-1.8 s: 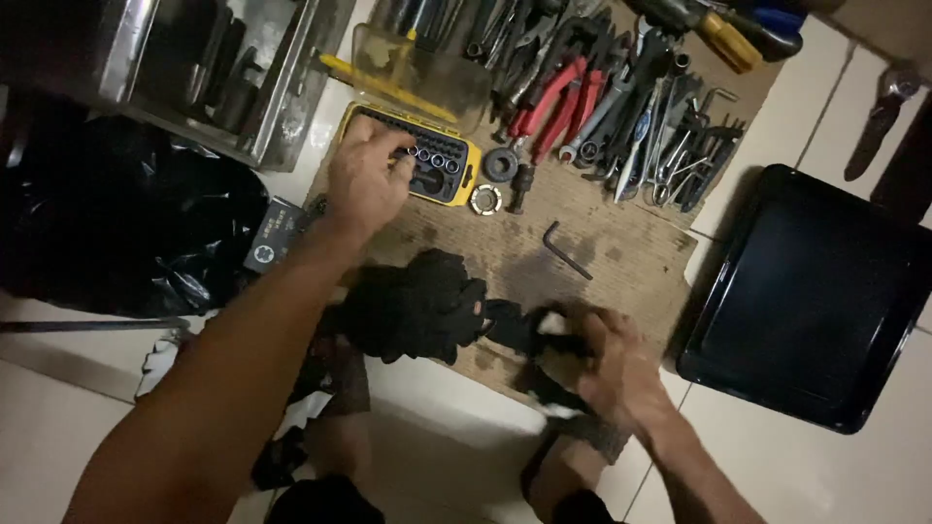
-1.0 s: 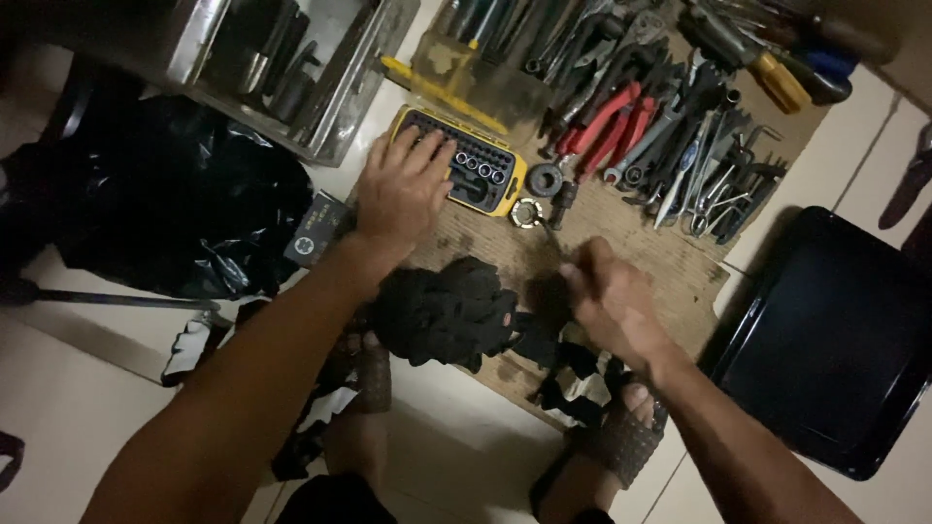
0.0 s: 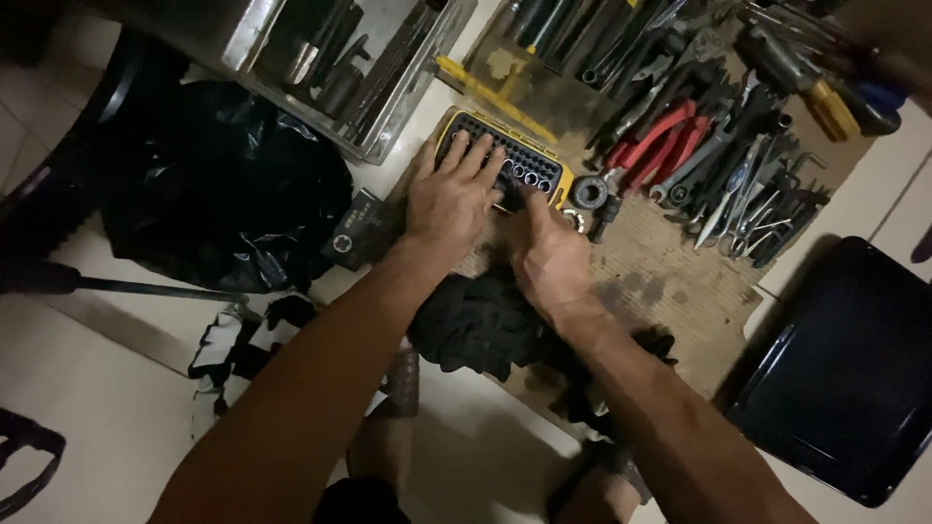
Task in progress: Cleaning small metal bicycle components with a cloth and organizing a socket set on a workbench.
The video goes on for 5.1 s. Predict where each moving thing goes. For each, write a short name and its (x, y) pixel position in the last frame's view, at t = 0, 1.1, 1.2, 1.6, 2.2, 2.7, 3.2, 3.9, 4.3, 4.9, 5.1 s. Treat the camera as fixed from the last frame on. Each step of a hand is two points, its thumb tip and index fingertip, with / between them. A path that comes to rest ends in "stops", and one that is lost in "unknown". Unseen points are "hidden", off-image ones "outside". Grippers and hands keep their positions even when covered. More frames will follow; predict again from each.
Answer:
black L-shaped hex key: hidden hidden hidden hidden hidden hidden hidden (507, 137) (553, 148) (670, 305) (683, 306)
left hand: (504, 192)/(505, 148) (505, 195)/(498, 149) (507, 190)/(498, 148) (498, 190)/(495, 150) (502, 190)/(496, 146) (501, 190)/(494, 146) (502, 188)/(497, 145) (505, 191)/(494, 147) (520, 172)/(498, 152) (512, 168)/(524, 146) (509, 175)/(509, 164)
right hand: (517, 235)/(522, 205) (527, 181)/(526, 190) (522, 177)/(524, 183) (539, 179)/(520, 163) (526, 166)/(519, 153) (509, 197)/(524, 165) (496, 196)/(508, 163) (529, 137)/(522, 138) (582, 159)/(571, 160) (686, 320)/(678, 315) (686, 323)/(692, 308)

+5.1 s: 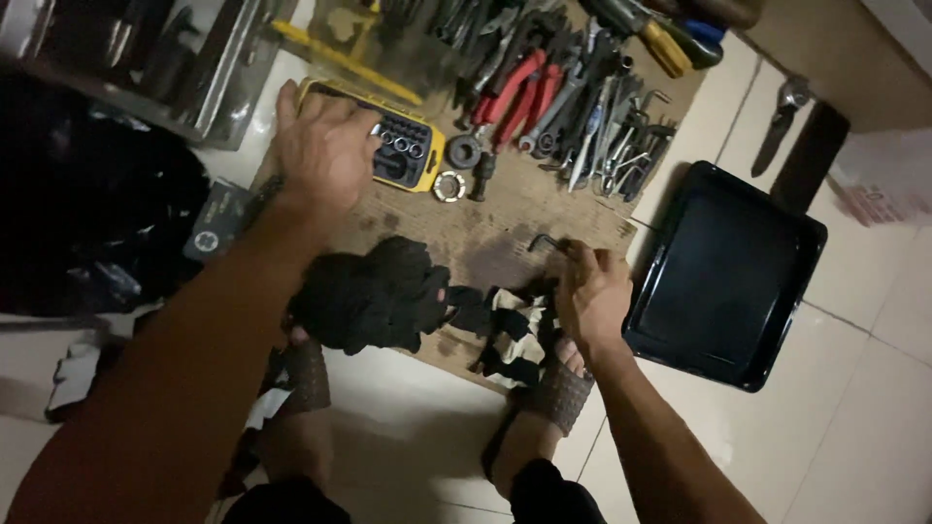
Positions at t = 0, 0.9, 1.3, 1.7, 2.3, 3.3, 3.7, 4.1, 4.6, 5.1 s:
small black and cream striped rag: (518, 336) (528, 319) (554, 304) (558, 312) (575, 305) (548, 348) (560, 341) (565, 330) (549, 320) (544, 347)
small chrome socket: hidden hidden hidden hidden hidden hidden hidden (522, 307) (535, 277) (530, 302)
left hand: (372, 142)/(370, 131) (378, 129)/(385, 120) (382, 122)/(387, 122) (370, 118)/(368, 132) (448, 193)/(440, 186) (515, 327)/(523, 336) (527, 329)/(533, 309) (519, 308)/(519, 318) (528, 287)/(534, 264) (516, 304)/(534, 286)
right hand: (564, 260)/(569, 245) (538, 354)/(546, 340) (557, 334)/(553, 308) (558, 337)/(553, 318) (576, 324)/(599, 263) (547, 353)/(545, 316) (554, 319)/(546, 295) (571, 343)/(566, 303) (561, 312)/(558, 290) (548, 332)/(558, 308)

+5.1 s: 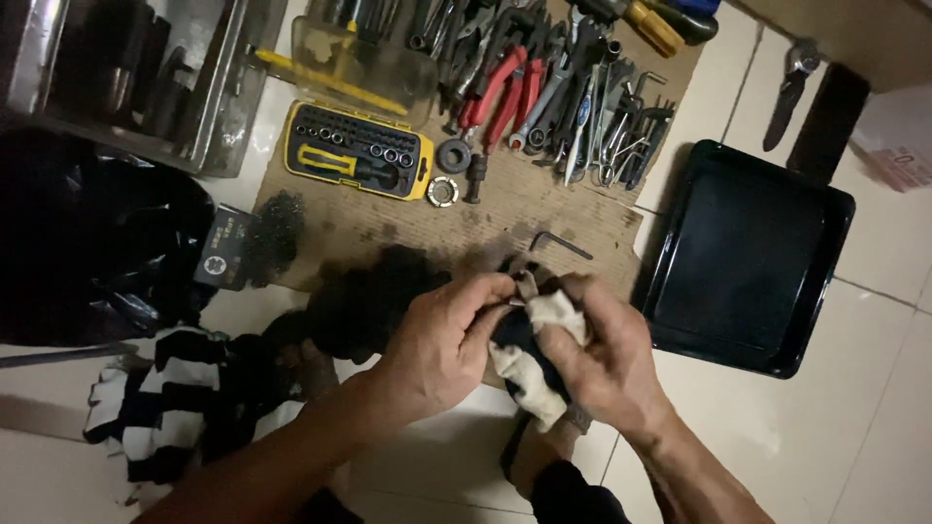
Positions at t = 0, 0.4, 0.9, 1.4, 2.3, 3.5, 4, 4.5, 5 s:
small black and cream striped rag: (534, 346) (558, 360) (564, 320) (561, 313) (547, 384) (574, 400) (523, 389) (561, 365) (555, 347)
small chrome socket: (515, 301) (510, 296) (503, 289) (512, 278) hidden hidden (521, 340) (505, 297) (497, 275)
left hand: (501, 305)/(519, 285) (513, 334)/(502, 319) (495, 286)/(508, 276) (507, 288)/(510, 242) (515, 331)/(509, 336) (534, 371)/(510, 364) (516, 336)/(504, 352) (493, 299)/(501, 293) (489, 275)/(494, 279)
right hand: (537, 331)/(545, 305) (557, 326)/(543, 315) (569, 313)/(573, 283) (565, 302)/(567, 273) (540, 351)/(536, 334) (564, 363)/(560, 325) (521, 374)/(527, 368) (562, 323)/(555, 309) (562, 313)/(556, 298)

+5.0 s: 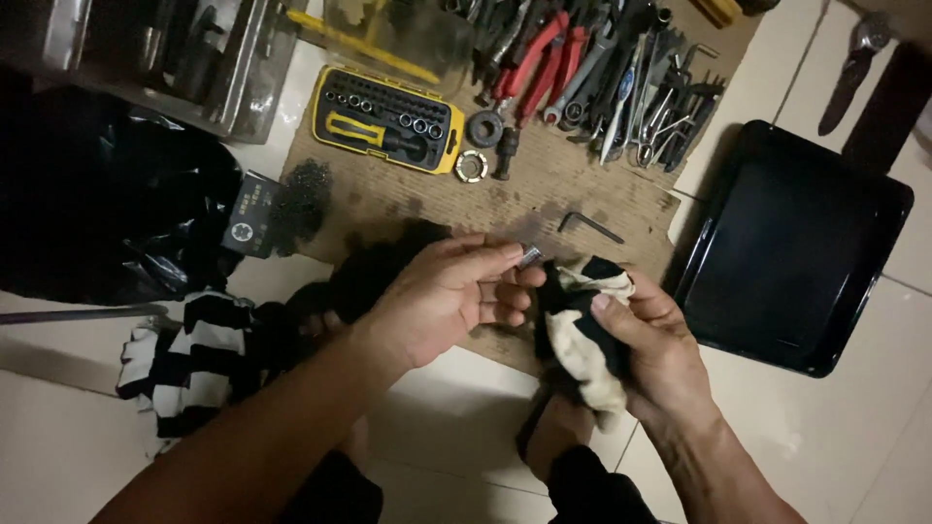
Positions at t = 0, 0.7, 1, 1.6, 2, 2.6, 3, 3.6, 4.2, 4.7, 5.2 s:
small black and cream striped rag: (585, 332) (557, 325) (534, 336) (545, 360) (561, 355) (559, 366) (547, 363) (542, 370) stops
small chrome socket: (529, 255) (542, 275) hidden hidden hidden hidden (531, 312) (443, 205) (390, 115) (393, 118) (396, 120)
left hand: (521, 253)/(526, 259) (531, 275)/(530, 269) (545, 299)/(540, 305) (546, 302)/(560, 299) (537, 320)/(555, 307) (527, 316)/(530, 306) (530, 311)/(532, 302) (443, 210)/(456, 193) (389, 112)/(392, 103) (373, 128)/(390, 116) (398, 112)/(398, 87)
right hand: (594, 298)/(589, 281) (570, 304)/(566, 273) (553, 331)/(555, 292) (565, 324)/(562, 319) (572, 308)/(570, 313) (554, 331)/(553, 317) (538, 328)/(535, 314) (550, 342)/(551, 337) (549, 355)/(549, 344) (551, 354)/(556, 362) (548, 351)/(544, 331)

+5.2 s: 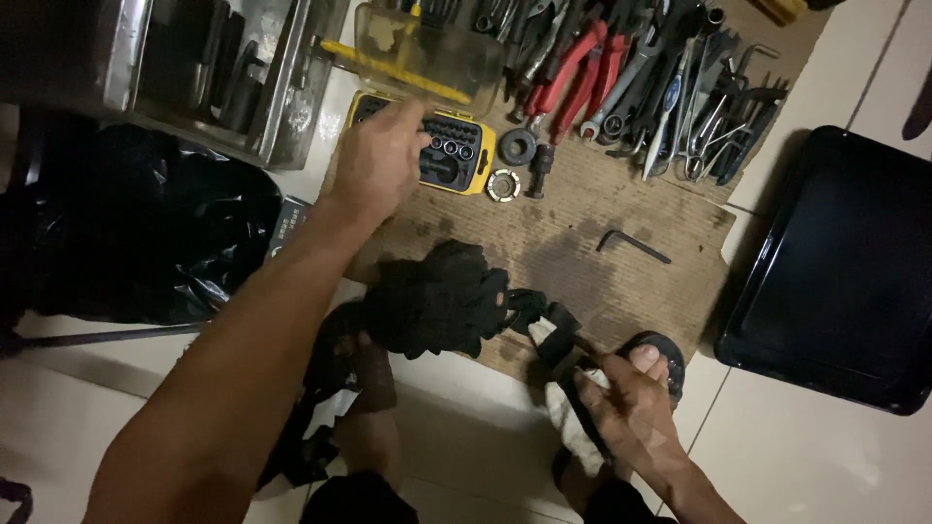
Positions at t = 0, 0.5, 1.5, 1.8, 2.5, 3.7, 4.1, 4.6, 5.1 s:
small black and cream striped rag: (572, 399) (571, 396) (586, 393) (578, 375) (562, 365) stops
yellow socket set case with clear lid: (422, 143) (422, 143) (422, 143) (422, 143) (425, 148) (421, 146) (428, 152) (425, 145) (419, 163)
small chrome socket: (396, 133) (396, 133) (396, 133) (396, 133) (396, 133) (396, 133) (411, 147) (435, 168) (466, 197)
left hand: (428, 135)/(428, 109) (423, 135)/(429, 122) (428, 135)/(413, 128) (414, 130)/(421, 123) (388, 152)/(350, 140) (404, 163)/(341, 106) (412, 148)/(403, 131) (401, 117)/(402, 108) (450, 199)/(473, 185)
right hand: (585, 380)/(581, 357) (587, 383)/(598, 395) (596, 368)/(590, 355) (596, 359)/(603, 360) (429, 153)/(486, 160) (449, 185)/(469, 173) (494, 234)/(508, 214) (466, 183)/(470, 137) (552, 379)/(580, 355)

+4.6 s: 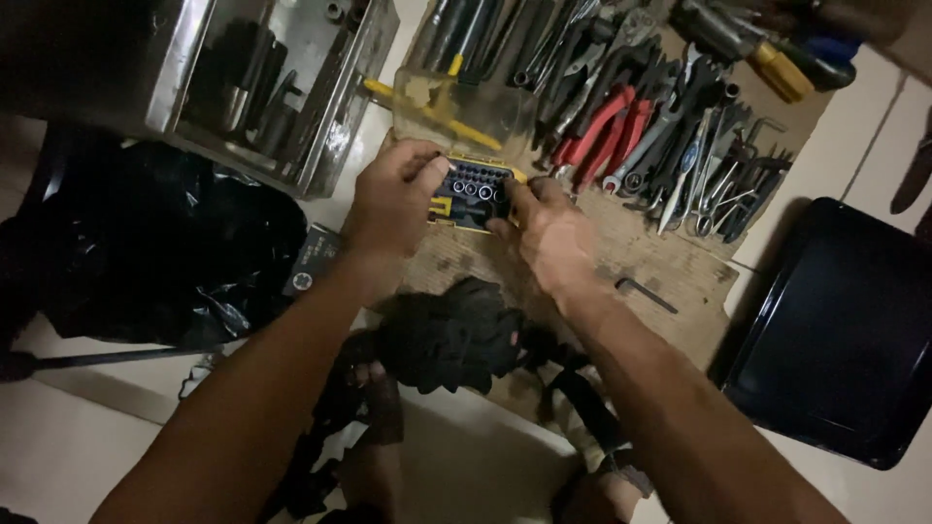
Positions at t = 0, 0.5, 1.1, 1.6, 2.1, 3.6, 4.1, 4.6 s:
small black and cream striped rag: (580, 412) (577, 414) (661, 465) (582, 485) outside outside (639, 496) (592, 482)
small chrome socket: (480, 219) (517, 251) (596, 400) (568, 424) hidden hidden hidden (578, 419)
left hand: (447, 166)/(446, 156) (506, 260)/(523, 244) (590, 416)/(591, 400) (567, 443)/(572, 435) (553, 451)/(533, 442) (596, 470)/(569, 478) (585, 449)/(568, 466) (571, 424)/(574, 427)
right hand: (494, 226)/(503, 183) (565, 423)/(591, 399) (660, 412)/(666, 398) (597, 470)/(589, 441) (569, 424)/(564, 434) (608, 468)/(630, 470) outside/(599, 489) (600, 443)/(608, 430)

